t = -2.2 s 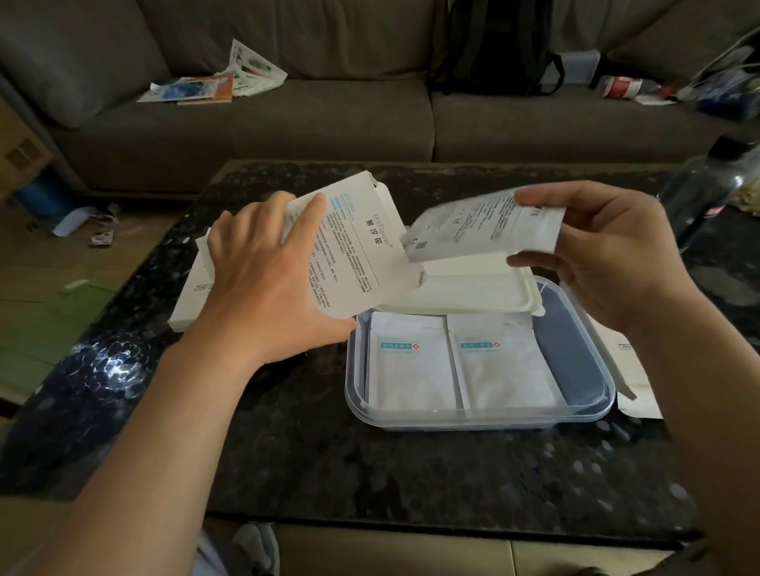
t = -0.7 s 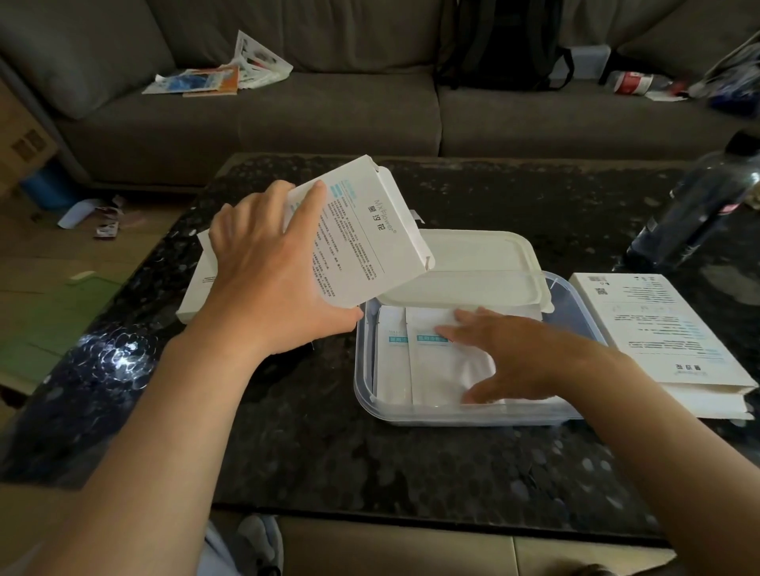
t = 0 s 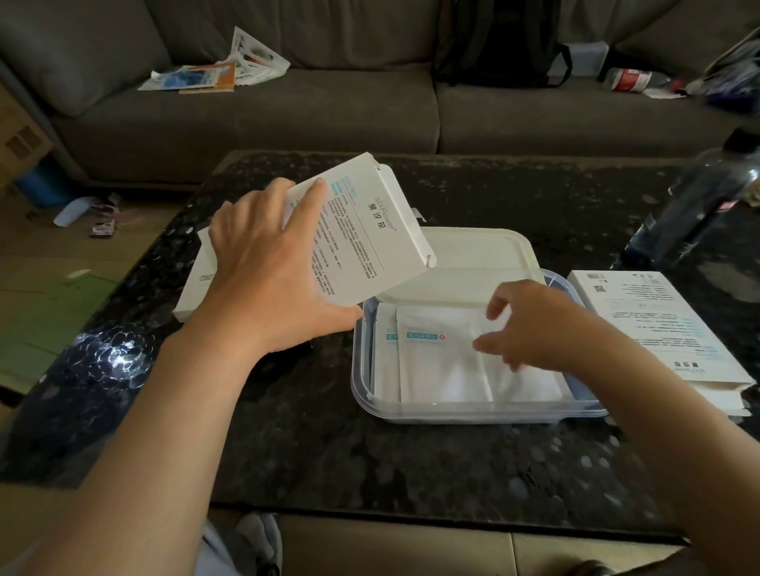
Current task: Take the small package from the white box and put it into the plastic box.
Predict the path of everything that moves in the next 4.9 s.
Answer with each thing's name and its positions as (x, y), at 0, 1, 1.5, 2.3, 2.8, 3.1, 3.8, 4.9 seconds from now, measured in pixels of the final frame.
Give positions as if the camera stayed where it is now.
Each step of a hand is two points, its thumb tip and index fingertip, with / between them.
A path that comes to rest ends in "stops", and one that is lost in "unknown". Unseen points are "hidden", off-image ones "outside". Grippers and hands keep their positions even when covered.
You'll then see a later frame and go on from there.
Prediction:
white printed cardboard box: (336, 238) (341, 240) (340, 238) (351, 247) (347, 250) (371, 261) (391, 277) (333, 239)
white sachet with blue label: (442, 355) (430, 355) (415, 354) (416, 357) (425, 359) stops
left hand: (365, 312)/(322, 186) (367, 316)/(328, 190) (366, 313)/(324, 186) (377, 321)/(339, 197) (375, 324)/(346, 199) (399, 337)/(375, 204) (405, 351)/(398, 221) (357, 317)/(320, 188)
right hand: (471, 347)/(486, 321) (473, 360)/(479, 357) (409, 372)/(411, 313) (398, 399)/(377, 332) (424, 341)/(418, 327) (456, 262)/(466, 262) (457, 270)/(477, 269) (551, 227)/(531, 226)

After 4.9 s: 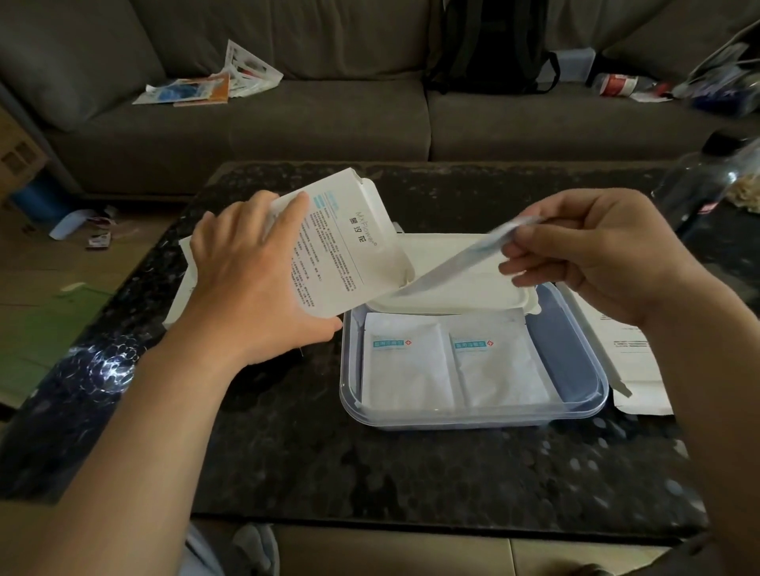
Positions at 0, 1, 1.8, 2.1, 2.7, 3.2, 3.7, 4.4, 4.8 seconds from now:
white printed cardboard box: (318, 249) (329, 252) (334, 258) (333, 254) (332, 252) (354, 275) (392, 294) (334, 266) (305, 240)
white sachet with blue label: (465, 258) (475, 357) (493, 361) (491, 361) (489, 361) (497, 368) stops
white sachet with blue label: hidden hidden hidden hidden hidden hidden hidden (459, 260) (493, 258)
left hand: (343, 325)/(304, 200) (358, 329)/(320, 206) (366, 335)/(328, 209) (366, 329)/(328, 205) (364, 327)/(327, 205) (375, 352)/(362, 220) (405, 371)/(403, 235) (362, 343)/(336, 211) (335, 315)/(292, 190)
right hand: (528, 233)/(510, 232) (475, 344)/(474, 301) (436, 390)/(457, 315) (489, 406)/(459, 315) (477, 405)/(456, 319) (443, 279)/(453, 282) (434, 284)/(430, 264) (470, 253)/(477, 240) (514, 237)/(515, 188)

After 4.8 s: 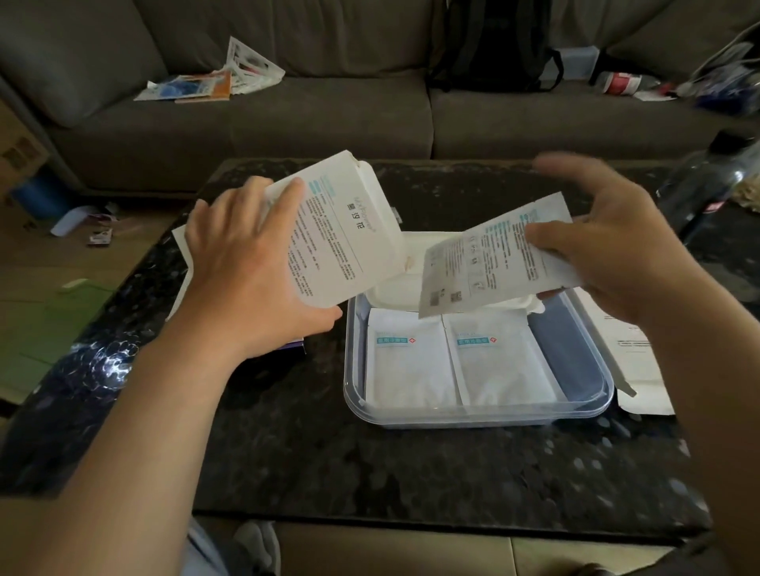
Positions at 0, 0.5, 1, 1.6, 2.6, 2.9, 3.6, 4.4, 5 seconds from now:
white printed cardboard box: (310, 238) (319, 239) (315, 238) (317, 238) (329, 242) (328, 245) (332, 256) (394, 281) (523, 238)
white sachet with blue label: (499, 257) (461, 322) (437, 343) (420, 356) (409, 360) (408, 360) (412, 370) stops
left hand: (340, 313)/(297, 187) (350, 315)/(306, 189) (342, 313)/(300, 187) (346, 313)/(302, 186) (359, 315)/(312, 192) (361, 316)/(314, 195) (360, 334)/(332, 204) (409, 365)/(406, 222) (492, 328)/(468, 213)
right hand: (521, 236)/(522, 186) (483, 280)/(483, 298) (441, 336)/(437, 281) (436, 397)/(409, 325) (393, 403)/(370, 334) (391, 400)/(369, 329) (428, 326)/(425, 324) (454, 277)/(463, 271) (606, 249)/(596, 250)

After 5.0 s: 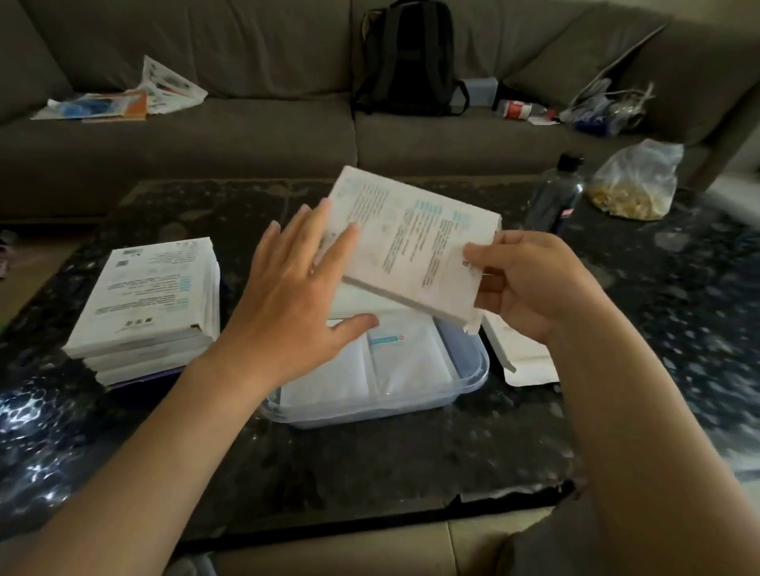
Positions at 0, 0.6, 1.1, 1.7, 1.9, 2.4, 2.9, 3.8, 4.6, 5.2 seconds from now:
white printed cardboard box: (404, 243) (539, 302) (532, 312) (513, 306) stops
white printed cardboard box: (145, 293) (145, 293) (145, 293) (145, 293) (145, 293) (145, 293) (142, 297) (335, 273) (326, 350) (277, 308)
left hand: (379, 322)/(352, 224) (428, 364)/(414, 336) (423, 363)/(408, 339) (370, 331)/(360, 300) (295, 310)/(286, 277) (209, 316)/(124, 272) (188, 292)/(118, 269) (363, 354)/(334, 273) (330, 442)/(333, 260) (333, 367)/(270, 237)
right hand: (465, 249)/(459, 250) (571, 331)/(565, 321) (544, 343)/(546, 344) (501, 286)/(497, 316) (416, 271)/(420, 304) (290, 288)/(306, 318) (292, 293)/(306, 321) (369, 276)/(361, 239) (363, 303)/(347, 287) (300, 311)/(334, 222)

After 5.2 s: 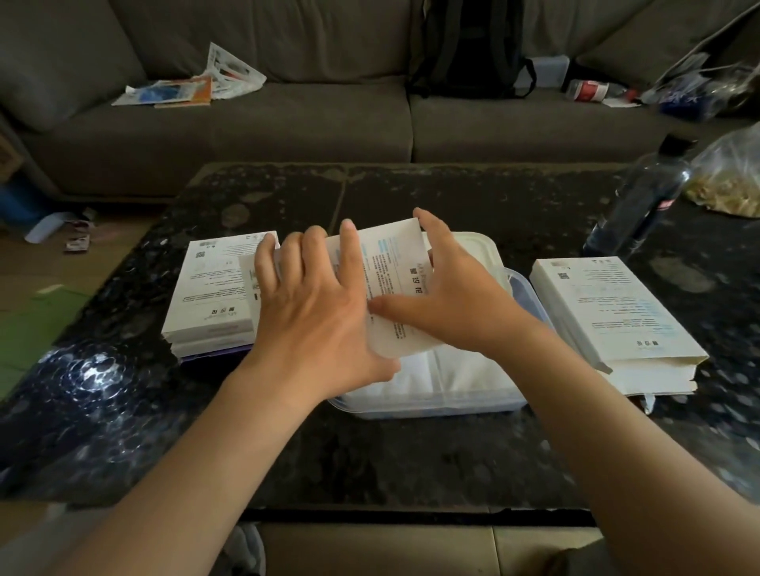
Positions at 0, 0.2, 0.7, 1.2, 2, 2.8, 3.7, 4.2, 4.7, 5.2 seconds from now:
white printed cardboard box: (347, 295) (348, 294) (331, 292) (332, 292) (335, 284) (333, 284) (337, 284) (348, 289) (322, 271) (317, 271)
left hand: (403, 361)/(346, 221) (402, 362)/(344, 225) (387, 340)/(324, 224) (388, 344)/(328, 224) (389, 350)/(329, 217) (383, 349)/(325, 216) (384, 353)/(332, 222) (389, 363)/(344, 224) (372, 342)/(309, 208) (370, 336)/(303, 204)
right hand: (372, 299)/(410, 207) (382, 289)/(410, 206) (380, 283)/(387, 277) (396, 261)/(402, 276) (442, 258)/(436, 260) (413, 234)/(442, 223) (415, 257)/(398, 279) (395, 286)/(390, 281) (401, 286)/(385, 267) (384, 309)/(388, 249)

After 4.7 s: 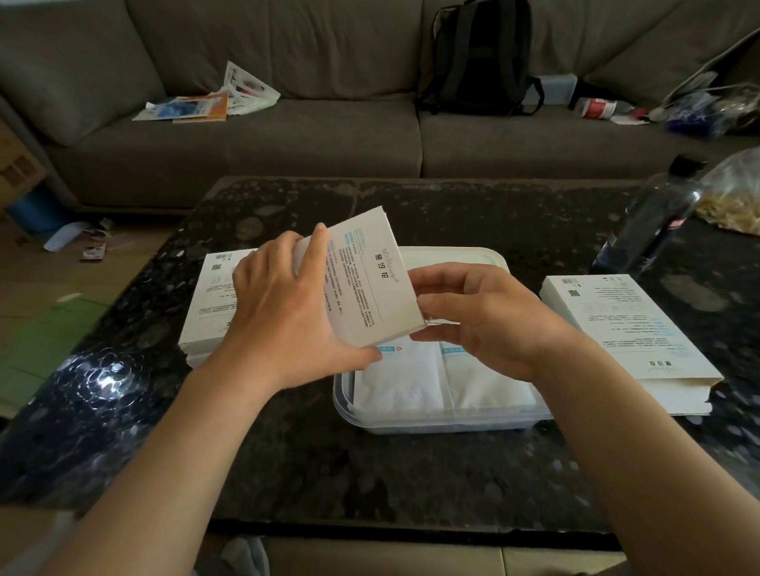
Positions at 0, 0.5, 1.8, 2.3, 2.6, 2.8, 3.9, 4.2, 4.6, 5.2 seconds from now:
white printed cardboard box: (337, 286) (333, 287) (350, 314) (353, 314) (355, 315) (354, 315) (352, 311) (358, 315) (354, 319) (347, 302)
left hand: (385, 357)/(325, 225) (383, 351)/(319, 221) (391, 386)/(352, 245) (393, 389)/(358, 248) (394, 390)/(361, 249) (394, 390)/(361, 248) (391, 385)/(358, 242) (395, 393)/(368, 253) (389, 390)/(361, 254) (385, 373)/(343, 239)
right hand: (414, 302)/(398, 283) (398, 326)/(402, 266) (429, 329)/(405, 255) (450, 297)/(415, 264) (444, 303)/(411, 250) (444, 309)/(415, 243) (461, 269)/(457, 262) (418, 318)/(427, 312) (412, 326)/(413, 309) (429, 294)/(441, 296)

